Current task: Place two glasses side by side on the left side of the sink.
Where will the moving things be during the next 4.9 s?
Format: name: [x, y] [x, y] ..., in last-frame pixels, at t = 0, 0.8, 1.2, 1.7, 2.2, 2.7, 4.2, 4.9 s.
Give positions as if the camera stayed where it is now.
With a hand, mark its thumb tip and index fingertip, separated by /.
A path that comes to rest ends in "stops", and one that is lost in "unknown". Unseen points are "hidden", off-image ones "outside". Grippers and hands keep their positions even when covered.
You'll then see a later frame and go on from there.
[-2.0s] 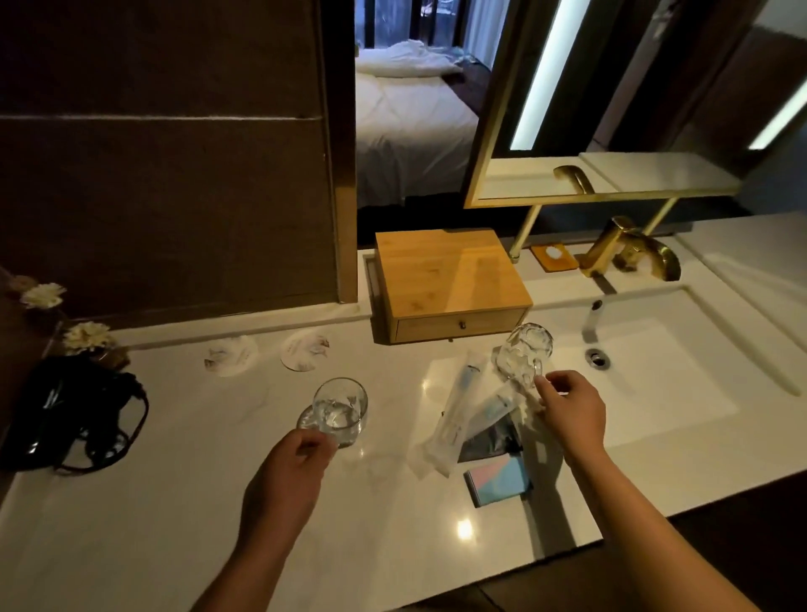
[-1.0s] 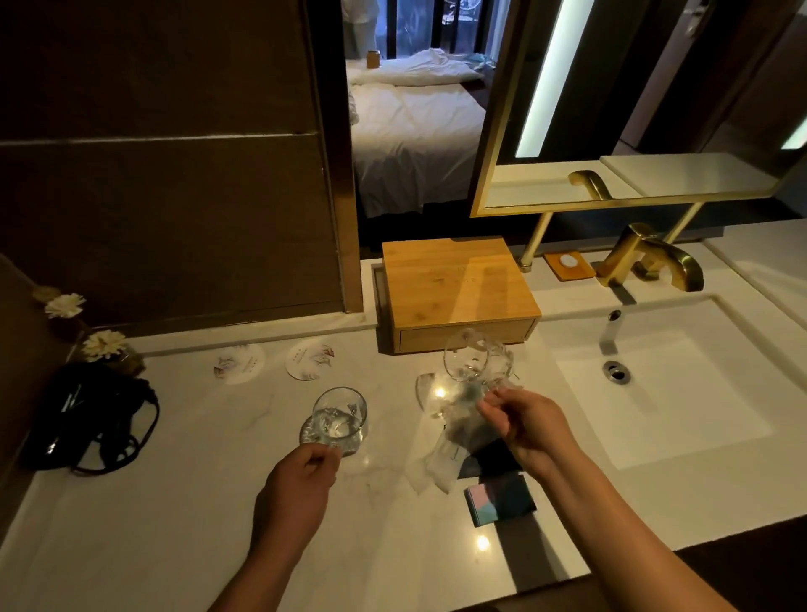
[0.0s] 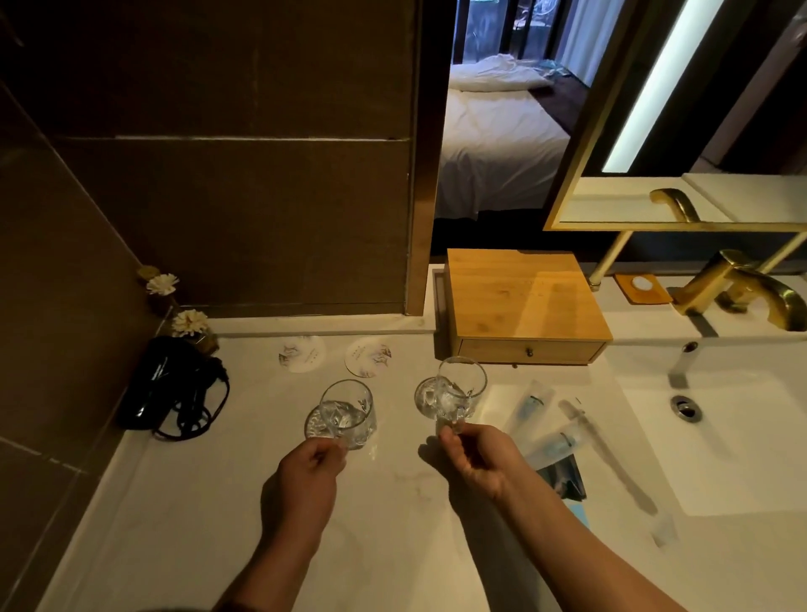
clear glass mug: [348, 414] [333, 410] [314, 398] [282, 343] [291, 336] [292, 339] [298, 341] [299, 342]
clear glass mug: [459, 389] [459, 393] [425, 379] [377, 349] [373, 340] [370, 340] stops
left hand: [341, 440]/[347, 445] [327, 434]/[331, 437] [302, 428]/[306, 433] [277, 371]/[277, 374] [285, 358]/[288, 365] [284, 361]/[287, 369] [286, 378]/[286, 382] [286, 379]/[287, 381]
right hand: [448, 433]/[437, 426] [452, 415]/[452, 429] [425, 406]/[425, 417] [380, 372]/[379, 380] [375, 359]/[372, 368] [369, 360]/[365, 370] [361, 363]/[361, 373] [357, 361]/[359, 370]

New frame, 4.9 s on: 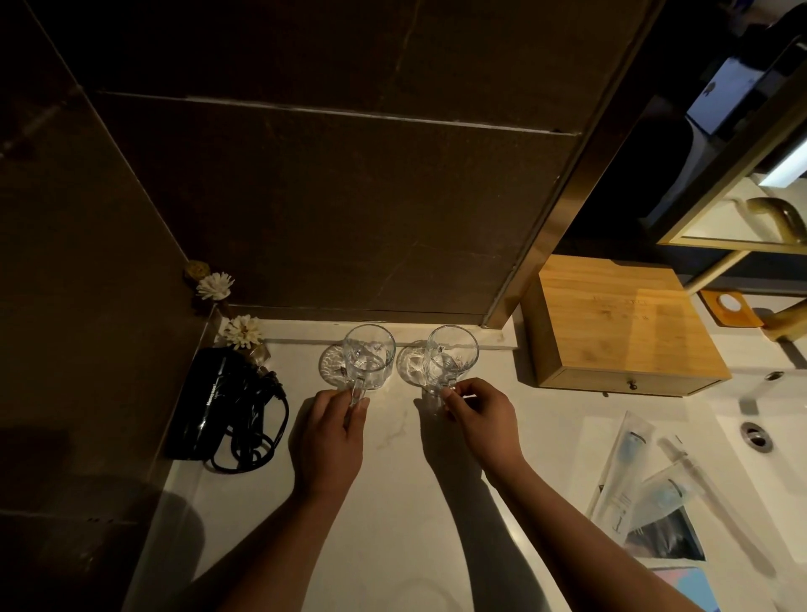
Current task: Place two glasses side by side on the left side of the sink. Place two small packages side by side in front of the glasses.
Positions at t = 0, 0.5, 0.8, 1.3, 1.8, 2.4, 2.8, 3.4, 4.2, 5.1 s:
black sachet: [667, 535] [667, 535] [667, 535] [667, 535] [667, 535] [667, 535] [667, 535] [667, 535] [666, 533] [705, 504]
left hand: [360, 403]/[354, 401] [361, 402]/[355, 403] [365, 399]/[356, 396] [359, 389]/[365, 388] [366, 392]/[369, 390] [369, 403]/[360, 390] [370, 399]/[366, 393] [366, 406]/[361, 392] [662, 550]/[631, 484] [681, 544]/[679, 497]
right hand: [447, 389]/[447, 397] [444, 387]/[445, 394] [458, 404]/[464, 396] [463, 442]/[476, 416] [463, 443]/[477, 418] [446, 395]/[448, 401] [447, 392]/[447, 397] [454, 397]/[455, 395] [694, 537]/[703, 547] [750, 537]/[747, 546]

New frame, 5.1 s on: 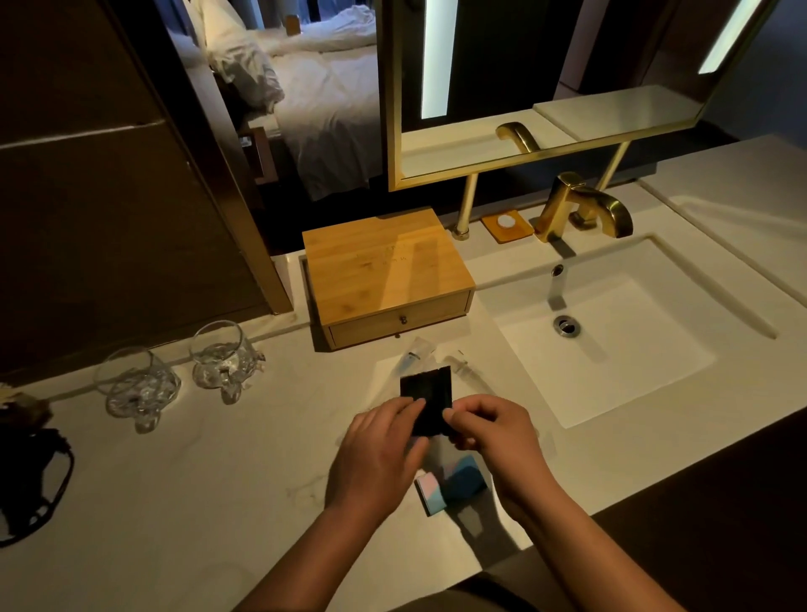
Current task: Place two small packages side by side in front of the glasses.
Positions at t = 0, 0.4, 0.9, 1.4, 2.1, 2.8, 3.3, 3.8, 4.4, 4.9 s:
black sachet: [427, 400] [317, 432] [252, 464] [252, 437] [219, 474] [213, 432] [226, 455] [220, 440] [215, 424] [210, 425]
small blue and pink box: [450, 486] [437, 490] [324, 470] [160, 480] [172, 472] [164, 459] [165, 456] [168, 454] [166, 447] [165, 444]
left hand: [423, 440]/[418, 402] [296, 446]/[301, 441] [228, 466]/[227, 450] [135, 496]/[128, 476] [183, 508]/[160, 481] [181, 501]/[160, 484] [184, 500]/[165, 471] [175, 500]/[167, 473] [172, 492]/[162, 467] [170, 485]/[159, 464]
right hand: [445, 413]/[441, 422] [430, 514]/[421, 463] [307, 491]/[314, 452] [191, 479]/[177, 441] [255, 467]/[257, 425] [246, 462]/[251, 444] [269, 482]/[270, 448] [254, 470]/[260, 430] [244, 450]/[254, 410] [235, 439]/[268, 412]

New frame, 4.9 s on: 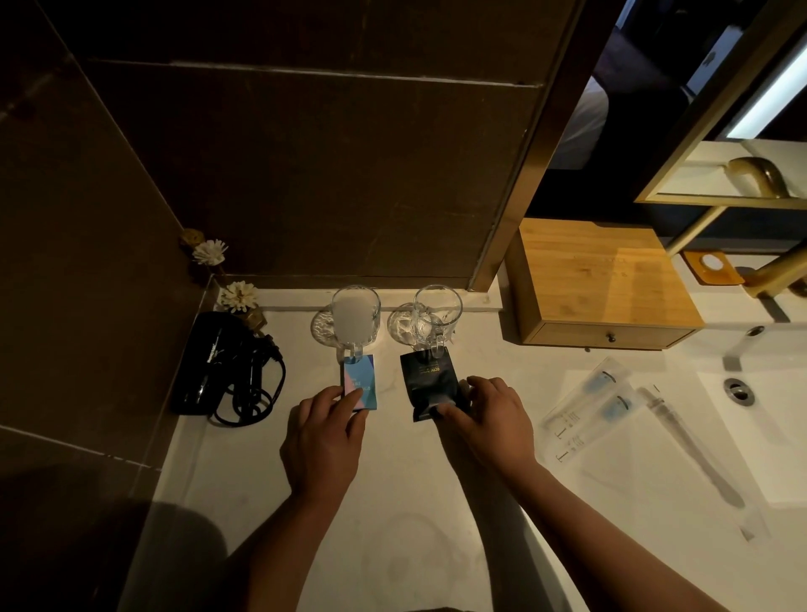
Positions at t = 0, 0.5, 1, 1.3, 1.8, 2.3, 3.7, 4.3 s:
black sachet: [431, 384] [421, 385] [415, 388] [420, 390] [430, 401] [447, 402] [427, 379] [427, 378]
right hand: [440, 403]/[462, 385] [451, 394]/[459, 405] [411, 392]/[439, 383] [436, 389]/[447, 392] [420, 429]/[449, 399] [433, 430]/[454, 401] [431, 405]/[445, 373] [430, 403]/[446, 373]

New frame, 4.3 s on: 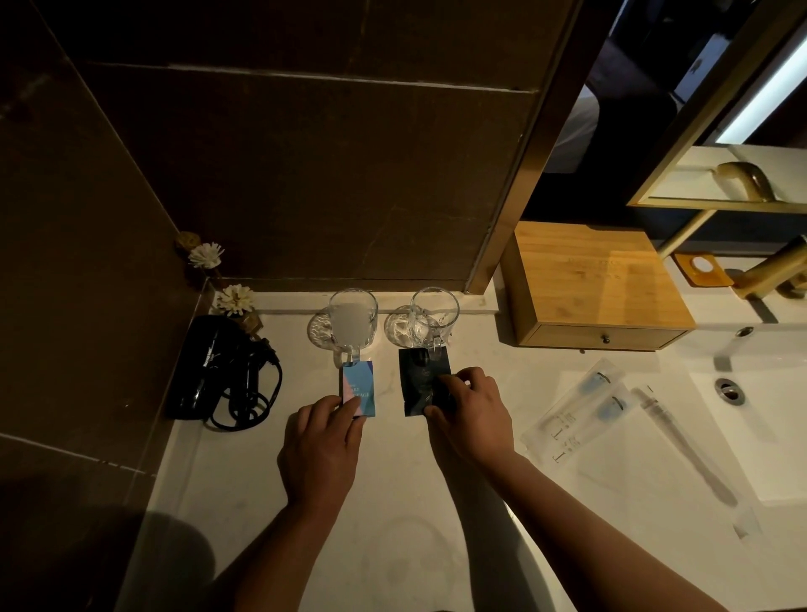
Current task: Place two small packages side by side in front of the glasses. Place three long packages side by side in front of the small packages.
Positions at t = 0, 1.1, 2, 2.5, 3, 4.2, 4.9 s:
long wrapped toothbrush packet: [571, 404] [581, 414] [467, 503] [305, 517] [337, 511] [346, 533] [353, 530]
long wrapped toothbrush packet: [586, 427] [614, 411] [558, 500] [439, 548] [423, 548] [409, 536] [410, 529]
left hand: [358, 430]/[350, 409] [590, 436]/[568, 409] [463, 511]/[473, 524] [299, 540]/[299, 538] [343, 556]/[342, 516] [348, 547]/[356, 493] [356, 544]/[352, 489]
right hand: [428, 405]/[443, 374] [636, 438]/[625, 423] [550, 466]/[540, 474] [445, 513]/[434, 522] [442, 503]/[436, 509] [422, 505]/[431, 479] [409, 492]/[414, 462]

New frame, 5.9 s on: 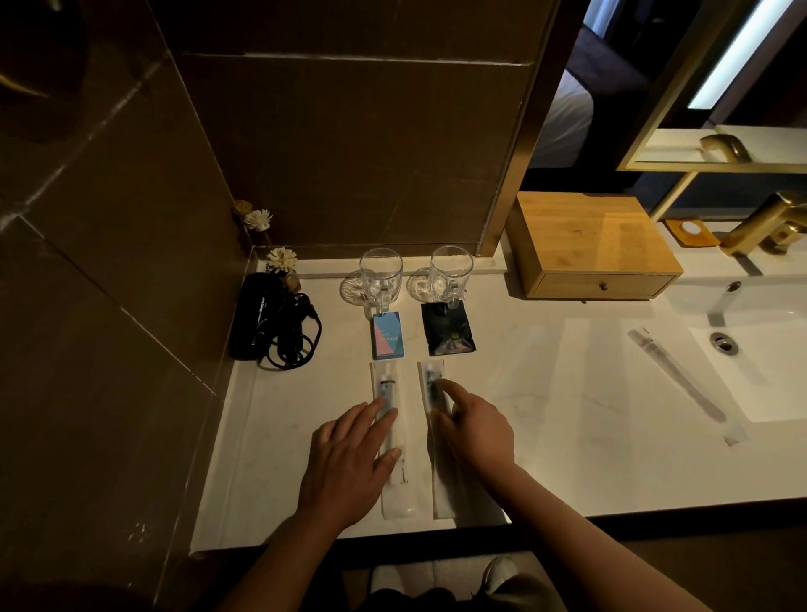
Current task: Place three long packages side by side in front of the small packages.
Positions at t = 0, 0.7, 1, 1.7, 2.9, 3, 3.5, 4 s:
long wrapped comb packet: [685, 381] [685, 381] [685, 381] [665, 379] [509, 430] [506, 432] [495, 435] [492, 433]
left hand: [394, 450]/[389, 414] [361, 431]/[361, 403] [356, 418]/[355, 394] [360, 410]/[352, 387] stops
right hand: [437, 402]/[439, 372] [495, 404]/[496, 392] [627, 380]/[635, 358] [667, 374]/[669, 375] [509, 402]/[507, 392] [510, 405]/[510, 387] [500, 398]/[498, 394] [496, 402]/[484, 396]

